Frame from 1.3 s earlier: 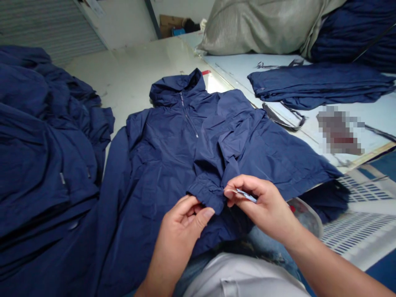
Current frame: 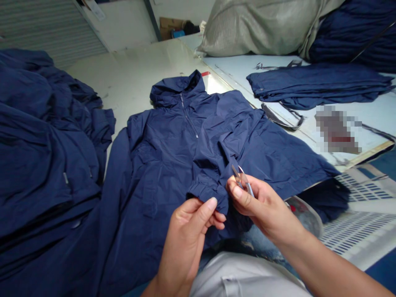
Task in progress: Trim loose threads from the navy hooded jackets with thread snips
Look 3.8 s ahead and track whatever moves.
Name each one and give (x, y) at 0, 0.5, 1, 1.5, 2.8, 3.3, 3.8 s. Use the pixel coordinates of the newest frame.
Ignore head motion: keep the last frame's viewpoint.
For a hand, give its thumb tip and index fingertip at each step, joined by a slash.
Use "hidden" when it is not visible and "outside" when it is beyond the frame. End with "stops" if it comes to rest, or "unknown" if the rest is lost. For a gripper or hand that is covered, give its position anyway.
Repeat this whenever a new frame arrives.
metal thread snips: (243, 181) (260, 176) (228, 178) (230, 195) (236, 183) (269, 147) (233, 175)
left hand: (220, 199)/(219, 209) (199, 187)/(198, 199) (217, 199)/(210, 206) (216, 196)/(216, 194) (218, 197)/(217, 197) (214, 199)/(213, 200) (204, 192)/(206, 180)
right hand: (231, 188)/(232, 197) (239, 183)/(238, 188) (217, 178)/(210, 183) (230, 201)/(222, 186) (233, 190)/(227, 182) (253, 145)/(256, 160) (221, 178)/(212, 189)

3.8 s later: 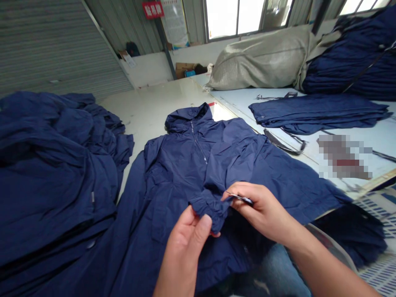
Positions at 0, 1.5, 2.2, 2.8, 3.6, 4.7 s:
metal thread snips: (241, 198) (226, 216) (226, 215) (239, 212) (250, 217) (252, 212)
left hand: (216, 213)/(217, 201) (210, 216)/(210, 220) (210, 218)/(212, 221) (222, 220)/(222, 214) (223, 221)/(220, 225) (238, 234)/(236, 219)
right hand: (230, 201)/(223, 211) (226, 225)/(223, 211) (228, 224)/(226, 213) (219, 227)/(221, 201) (231, 221)/(226, 216) (236, 216)/(227, 216)

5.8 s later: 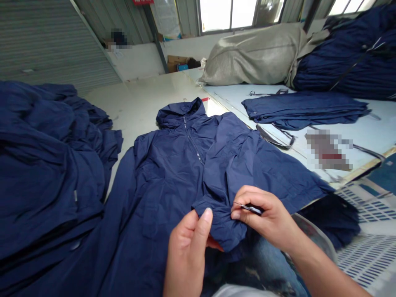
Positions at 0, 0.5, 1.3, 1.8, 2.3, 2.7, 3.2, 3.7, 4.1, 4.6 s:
navy hooded jacket: (202, 190) (202, 189) (201, 188) (201, 186) (201, 186) (201, 188) (201, 186) (203, 182) stops
metal thread snips: (249, 208) (253, 216) (248, 216) (240, 221) (256, 210) (240, 205) (243, 228) (245, 226) (247, 225) (265, 211)
left hand: (214, 211)/(222, 215) (212, 210)/(221, 215) (206, 218)/(204, 218) (212, 215)/(221, 220) (220, 218)/(226, 215) (226, 227)/(230, 228) (228, 223)/(231, 220) (232, 224)/(232, 220) (233, 226)/(233, 221) (233, 225)/(234, 216)
right hand: (229, 215)/(234, 218) (236, 215)/(231, 216) (239, 216)/(235, 223) (222, 225)/(220, 221) (234, 208)/(227, 200) (223, 207)/(226, 218) (243, 238)/(236, 220) (244, 232)/(240, 220) (245, 232)/(241, 221) (259, 213)/(255, 207)

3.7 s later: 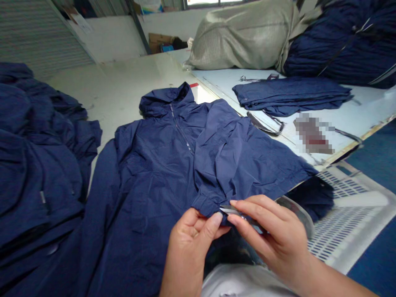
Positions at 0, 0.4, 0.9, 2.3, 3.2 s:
navy hooded jacket: (192, 173) (192, 173) (193, 174) (198, 176) (200, 180)
metal thread snips: (236, 214) (238, 213) (255, 198) (261, 186) (249, 207)
left hand: (223, 213)/(223, 209) (224, 215)/(224, 210) (224, 214)/(225, 205) (209, 212)/(209, 205) (191, 210)/(194, 215)
right hand: (235, 220)/(231, 208) (236, 220)/(232, 210) (249, 200)/(246, 195) (249, 191)/(249, 196) (241, 205)/(241, 207)

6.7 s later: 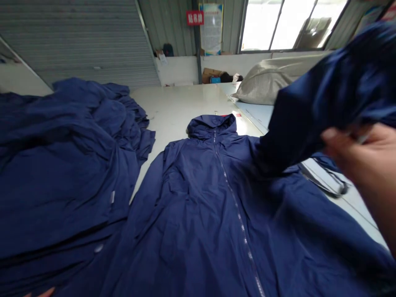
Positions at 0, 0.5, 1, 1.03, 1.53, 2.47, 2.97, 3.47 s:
navy hooded jacket: (232, 206) (236, 213) (241, 220) (241, 221) (233, 215) (225, 209) (225, 209) (229, 205)
metal thread snips: (362, 135) (283, 223) (298, 216) (300, 214) (296, 227) (318, 224) (304, 182) (313, 184)
right hand: (320, 142)/(330, 149) (272, 226)/(260, 222) (284, 218)/(276, 215) (286, 215)/(278, 212) (284, 230)/(278, 209) (312, 225)/(296, 209) (304, 183)/(294, 175) (304, 180)/(294, 174)

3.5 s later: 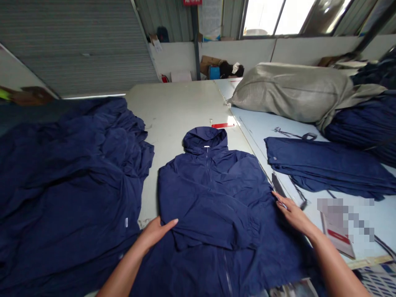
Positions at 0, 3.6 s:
navy hooded jacket: (217, 219) outside
metal thread snips: (282, 204) (105, 220)
left hand: (177, 219)/(175, 216) outside
right hand: (275, 201)/(270, 193) (93, 222)/(101, 224)

